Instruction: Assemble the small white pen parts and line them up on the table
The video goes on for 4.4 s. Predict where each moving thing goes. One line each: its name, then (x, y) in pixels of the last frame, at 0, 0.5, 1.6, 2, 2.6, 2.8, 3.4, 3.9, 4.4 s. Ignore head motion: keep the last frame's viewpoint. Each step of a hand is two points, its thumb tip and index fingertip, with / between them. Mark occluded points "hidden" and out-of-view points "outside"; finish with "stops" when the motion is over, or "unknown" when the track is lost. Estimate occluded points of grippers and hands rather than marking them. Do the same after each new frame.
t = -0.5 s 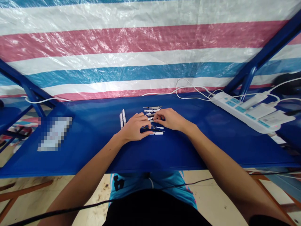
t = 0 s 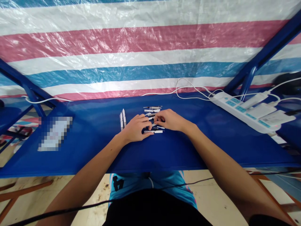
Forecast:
white pen barrel piece: (154, 132) (154, 130) (154, 130) (154, 129) (154, 127) stops
left hand: (154, 133)/(148, 132) (153, 131)/(149, 130) (153, 130)/(148, 130) (153, 130)/(148, 130) (152, 127)/(148, 128) (152, 126)/(148, 127) (142, 114)/(142, 119) (122, 109)/(127, 112) (124, 113)/(127, 116)
right hand: (156, 122)/(157, 126) (157, 119)/(162, 123) (158, 123)/(158, 123) (157, 124)/(159, 125) (158, 116)/(160, 120) (158, 115)/(160, 118) (153, 112)/(150, 105) stops

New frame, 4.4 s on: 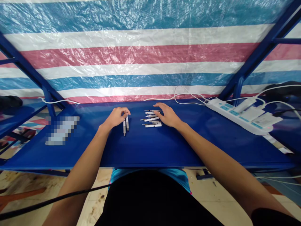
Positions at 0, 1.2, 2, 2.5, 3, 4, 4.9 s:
white pen with grey tip: (127, 122) (127, 122) (129, 110) (142, 112) (144, 116) stops
left hand: (127, 113)/(130, 116) (125, 117)/(131, 118) (130, 108)/(133, 111) (143, 114)/(139, 118) (145, 116)/(140, 121) (144, 116)/(142, 119) (144, 115)/(143, 118)
right hand: (153, 112)/(150, 107) (152, 114)/(148, 110) (150, 114)/(147, 113) (150, 112)/(146, 115) (148, 112)/(153, 120) (148, 114)/(150, 117) (149, 116)/(149, 115)

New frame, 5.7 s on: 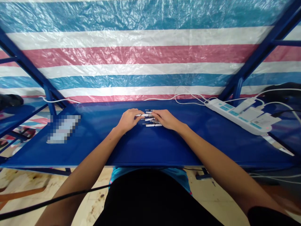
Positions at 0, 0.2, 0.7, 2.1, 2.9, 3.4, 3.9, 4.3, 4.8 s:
white pen with grey tip: (144, 115) (145, 115) (145, 115) (143, 116) (143, 111) (140, 107) stops
bunch of small white pen parts: (150, 117) (150, 117) (150, 117) (150, 117) (150, 117) (149, 118) (149, 116) (149, 114) (148, 112)
left hand: (144, 115)/(144, 116) (144, 115)/(145, 116) (144, 115)/(144, 115) (146, 115)/(143, 116) (140, 109)/(137, 118) (136, 106)/(135, 115) stops
right hand: (150, 114)/(151, 120) (149, 115)/(150, 120) (149, 114)/(151, 121) (150, 112)/(151, 119) (149, 119)/(148, 106) (141, 129)/(144, 109) unknown

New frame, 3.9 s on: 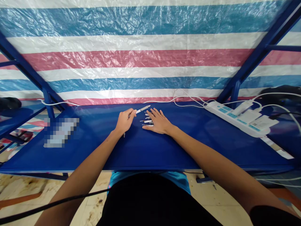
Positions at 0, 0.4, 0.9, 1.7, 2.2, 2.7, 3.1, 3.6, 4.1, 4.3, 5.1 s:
white pen with grey tip: (140, 110) (140, 110) (139, 111) (141, 118) (144, 120) stops
left hand: (136, 110)/(134, 118) (135, 110)/(134, 118) (135, 110)/(133, 118) (143, 118)/(139, 119) (144, 121)/(141, 121) (145, 121)/(141, 122) stops

